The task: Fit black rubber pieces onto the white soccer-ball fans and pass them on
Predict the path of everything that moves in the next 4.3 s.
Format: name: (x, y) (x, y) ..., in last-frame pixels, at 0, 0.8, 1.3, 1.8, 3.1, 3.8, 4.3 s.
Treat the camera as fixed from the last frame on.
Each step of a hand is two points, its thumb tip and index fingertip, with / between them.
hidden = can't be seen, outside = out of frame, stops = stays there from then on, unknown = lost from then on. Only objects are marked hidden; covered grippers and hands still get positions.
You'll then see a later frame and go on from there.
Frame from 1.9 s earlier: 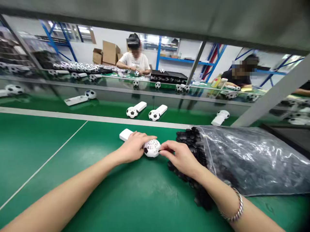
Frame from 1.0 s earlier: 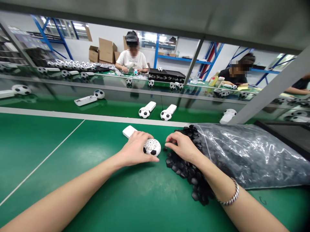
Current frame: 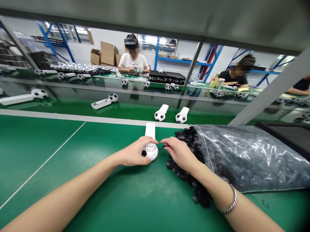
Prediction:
black rubber piece: (164, 146) (154, 154) (154, 155) (151, 155) hidden hidden hidden
left hand: (148, 161)/(159, 144) (155, 159)/(158, 141) (154, 157)/(158, 144) (152, 162)/(157, 146) (142, 155)/(151, 141) (150, 157)/(152, 143) (147, 153)/(151, 143)
right hand: (167, 147)/(160, 143) (156, 153)/(155, 152) (155, 154)/(158, 154) (172, 145)/(170, 147) (174, 143)/(169, 140) (149, 151)/(146, 152) (149, 149)/(148, 149)

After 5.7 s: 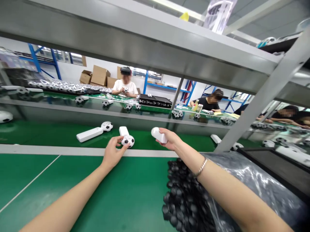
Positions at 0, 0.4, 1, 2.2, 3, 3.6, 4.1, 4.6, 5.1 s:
white soccer-ball fan: (126, 137) (214, 162) stops
white soccer-ball fan: (159, 135) (130, 180) (150, 198) (147, 207) (147, 207) (147, 202) (144, 203) (141, 199) (141, 202)
black rubber piece: hidden hidden hidden (154, 199) (149, 202) (141, 199) (141, 199) (138, 195) (137, 197)
black rubber piece: hidden hidden hidden hidden hidden hidden hidden (160, 193) (155, 196)
left hand: (130, 144)/(126, 137) (142, 162)/(138, 153) (150, 205)/(147, 165) (151, 207)/(150, 173) (150, 205)/(150, 178) (134, 193)/(152, 178) (133, 192)/(152, 178) (131, 189)/(149, 177) (150, 212)/(149, 178)
right hand: (159, 131)/(157, 129) (159, 187)/(153, 178) (172, 187)/(170, 183) (158, 200)/(154, 199) (152, 203)/(152, 185) (170, 186)/(170, 183) (169, 186)/(168, 190) (163, 192)/(158, 191) (159, 196)/(155, 197)

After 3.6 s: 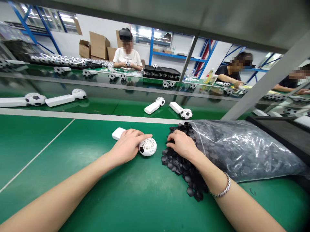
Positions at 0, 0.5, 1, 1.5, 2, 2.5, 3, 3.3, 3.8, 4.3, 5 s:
white soccer-ball fan: (141, 144) (140, 144) (138, 142) (137, 141) (136, 141) (140, 141) (144, 139) (143, 139) (142, 137) (144, 138) (148, 139)
black rubber piece: hidden hidden (158, 145) (152, 146) (147, 150) (149, 150) (141, 151) (140, 151) (140, 151) (140, 151) hidden
black rubber piece: hidden hidden hidden hidden hidden hidden (160, 152) (156, 146) (150, 150) (150, 150) (139, 150)
left hand: (136, 145)/(152, 136) (135, 145)/(152, 136) (133, 143)/(150, 135) (149, 157)/(149, 136) (150, 155)/(149, 137) (152, 157)/(149, 137) (145, 157)/(153, 139) (144, 157)/(154, 140) (151, 154)/(154, 142) (153, 158)/(151, 139) (141, 155)/(151, 140)
right hand: (169, 144)/(169, 142) (168, 144)/(167, 147) (160, 144)/(156, 144) (156, 146)/(152, 147) (150, 150)/(152, 148) (165, 153)/(166, 150) (162, 150)/(164, 153) (160, 148)/(154, 148) (154, 149)/(153, 151) (161, 157)/(160, 152) (154, 149)/(151, 148)

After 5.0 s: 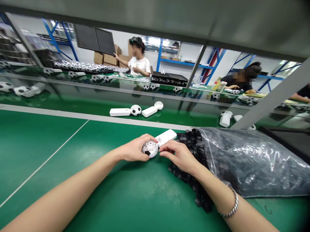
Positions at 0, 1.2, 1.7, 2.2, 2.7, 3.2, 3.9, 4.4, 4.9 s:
white soccer-ball fan: (158, 143) (152, 131) (116, 104) (122, 102) (143, 111) stops
white soccer-ball fan: (153, 109) (153, 109) (173, 109) (176, 105) (138, 126) (150, 147) (152, 149) stops
black rubber piece: hidden hidden hidden hidden hidden hidden (163, 151) (156, 153) (156, 154)
left hand: (149, 158)/(159, 144) (149, 141)/(150, 133) (119, 108)/(117, 108) (130, 109)/(124, 104) (149, 130)/(144, 126) (151, 158)/(150, 140) (156, 157)/(155, 137) (158, 156)/(156, 138) (157, 156)/(157, 142)
right hand: (162, 153)/(159, 152) (158, 138)/(161, 139) (168, 110)/(172, 107) (175, 102)/(175, 99) (174, 142)/(172, 140) (176, 145)/(177, 143) (166, 152)/(162, 152) (160, 155)/(159, 155) (161, 151)/(160, 143)

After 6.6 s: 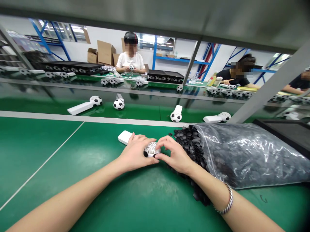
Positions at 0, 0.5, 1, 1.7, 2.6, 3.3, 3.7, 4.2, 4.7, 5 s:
white soccer-ball fan: (145, 146) (146, 146) (148, 145) (149, 144) (150, 143) (149, 143) (150, 143) (154, 142) stops
black rubber piece: (155, 155) (156, 155) (152, 158) (141, 157) hidden hidden hidden hidden hidden hidden
black rubber piece: hidden hidden hidden (160, 150) (153, 158) (153, 156) (152, 158) (146, 153) (141, 151) (141, 150)
left hand: (158, 163)/(156, 142) (157, 160)/(158, 144) (155, 164)/(158, 143) (149, 165)/(158, 147) (154, 164)/(160, 145) (155, 161)/(158, 143) (155, 162)/(160, 142) (150, 159)/(156, 142) (147, 156)/(154, 142) (153, 159)/(155, 141)
right hand: (157, 156)/(155, 150) (158, 151)/(156, 144) (173, 139)/(172, 141) (160, 152)/(161, 152) (156, 158)/(156, 156) (155, 157)/(157, 147) (159, 142)/(159, 139) (173, 141)/(167, 139) (158, 152)/(153, 151) (153, 153)/(148, 154)

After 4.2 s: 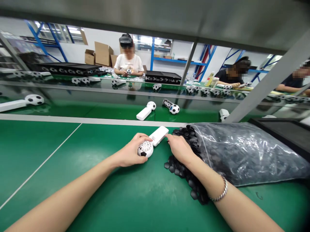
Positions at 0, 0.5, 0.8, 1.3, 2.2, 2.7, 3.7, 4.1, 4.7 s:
white soccer-ball fan: (152, 142) (153, 145) (154, 143) (153, 144) (136, 106) stops
left hand: (148, 160)/(154, 143) (144, 157)/(152, 142) (150, 159)/(152, 142) (149, 154)/(151, 141) (159, 95)/(148, 84) (144, 98)/(134, 85) (143, 100)/(134, 90) (143, 101)/(134, 88) (144, 106)/(143, 95)
right hand: (170, 142)/(165, 140) (155, 152)/(150, 151) (150, 153)/(145, 155) (149, 150)/(152, 143) (153, 143)/(159, 123) (131, 147)/(130, 130) (138, 142)/(141, 121) stops

